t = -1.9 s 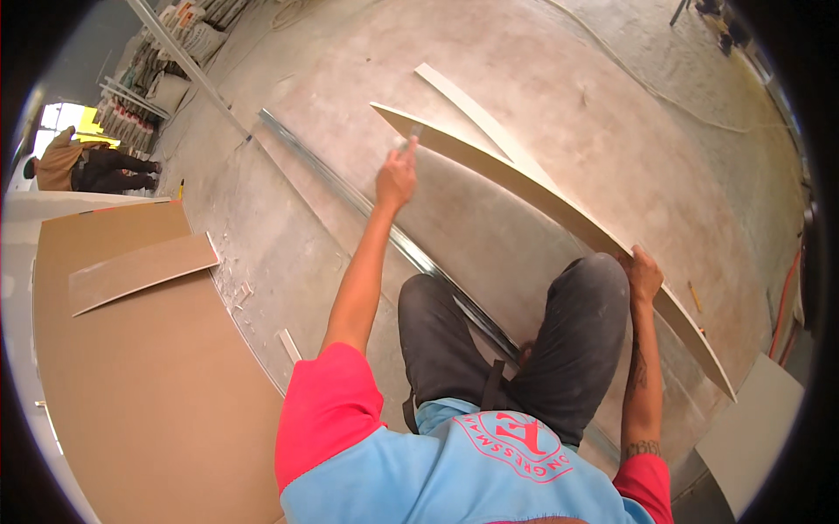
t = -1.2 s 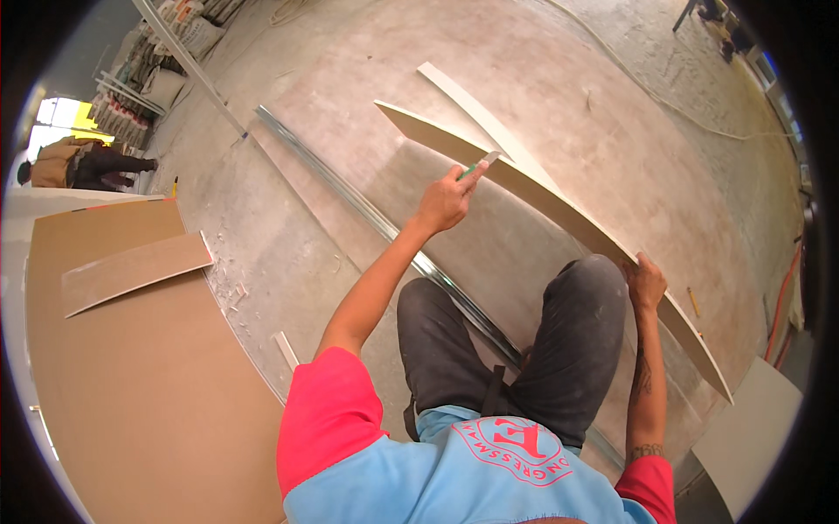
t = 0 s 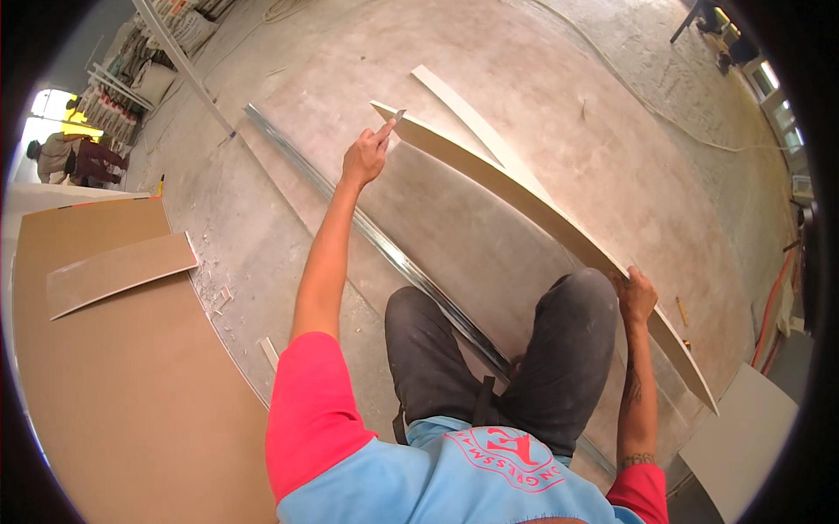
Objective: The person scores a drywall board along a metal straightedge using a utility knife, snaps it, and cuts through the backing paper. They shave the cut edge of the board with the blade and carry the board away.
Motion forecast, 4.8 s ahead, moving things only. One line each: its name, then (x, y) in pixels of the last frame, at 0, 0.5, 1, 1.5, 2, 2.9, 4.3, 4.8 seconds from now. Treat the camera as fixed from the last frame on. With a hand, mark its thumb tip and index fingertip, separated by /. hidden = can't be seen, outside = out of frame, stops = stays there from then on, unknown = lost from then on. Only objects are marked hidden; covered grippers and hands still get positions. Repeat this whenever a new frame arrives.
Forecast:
long white drywall board: (556, 223) (555, 221) (555, 221) (557, 222) (560, 224) (558, 224) (583, 299) (566, 313)
green utility knife: (391, 124) (371, 130) (355, 102) (365, 106) (364, 109) (401, 126) (467, 268) (444, 282)
left hand: (391, 139)/(399, 118) (377, 139)/(381, 118) (360, 107)/(356, 109) (372, 107)/(361, 111) (373, 111)/(362, 116) (411, 130)/(398, 131) (469, 231)/(470, 245) (459, 251)/(454, 261)
right hand: (617, 276)/(632, 281) (618, 277)/(632, 280) (620, 279)/(633, 282) (620, 279)/(632, 279) (619, 278)/(632, 280) (620, 277)/(633, 279) (567, 315)/(566, 300) (664, 354)/(670, 344)

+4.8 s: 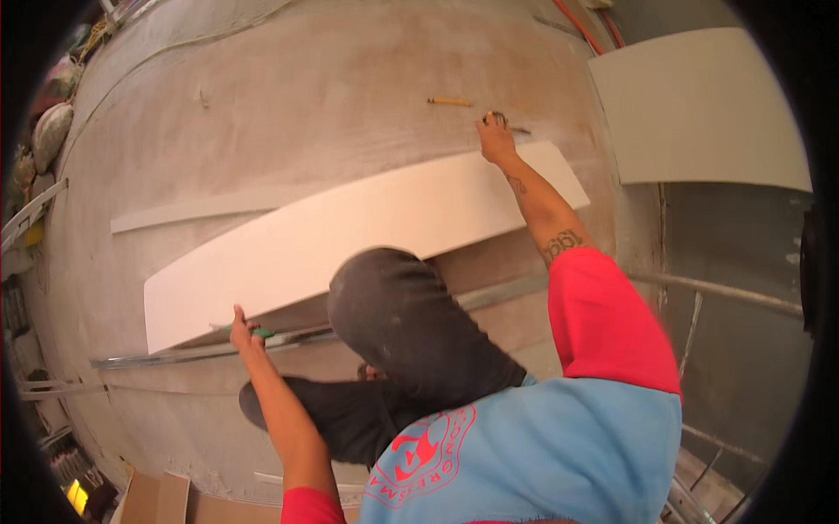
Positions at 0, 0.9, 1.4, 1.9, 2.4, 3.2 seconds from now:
long white drywall board: (361, 225) (316, 266) (279, 269) hidden hidden hidden
green utility knife: (256, 331) (253, 348) (257, 333) hidden hidden hidden
yellow and black tape measure: (496, 119) (488, 87) (481, 61) (587, 94) (776, 254) hidden
yellow pencil: (451, 101) (422, 106) (479, 35) hidden hidden hidden
left hand: (236, 303)/(244, 311) (230, 323)/(239, 321) (219, 326)/(231, 327) unknown
right hand: (482, 142)/(477, 129) (433, 106)/(443, 103) (478, 36)/(460, 39) (577, 73)/(543, 80) (751, 186)/(755, 176) (670, 291)/(667, 320)

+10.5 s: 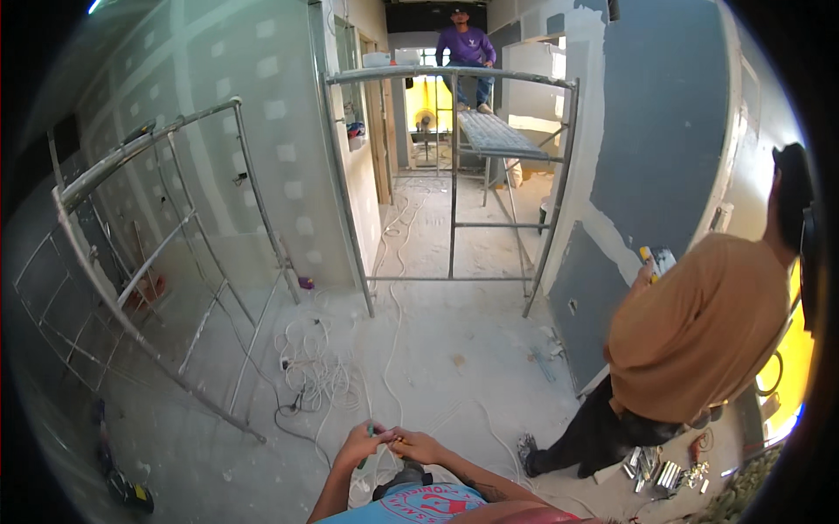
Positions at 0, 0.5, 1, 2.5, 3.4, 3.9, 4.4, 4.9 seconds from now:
green utility knife: (368, 435) (430, 328) (449, 267) (444, 264) (453, 276) (460, 268) (453, 271) (452, 271)
yellow and black tape measure: hidden (438, 357) (461, 285) (457, 283) (463, 293) (470, 284) (465, 283) (463, 292)
left hand: (390, 437)/(384, 437) (440, 336)/(434, 334) (460, 270)/(456, 271) (456, 266)/(451, 269) (464, 280)/(459, 281) (471, 270)/(466, 272) (463, 273)/(459, 274) (462, 274)/(458, 277)
right hand: (390, 446)/(389, 440) (435, 343)/(430, 345) (459, 276)/(455, 283) (453, 277)/(451, 283) (461, 288)/(458, 293) (468, 276)/(466, 283) (461, 276)/(461, 286) (458, 285)/(458, 292)

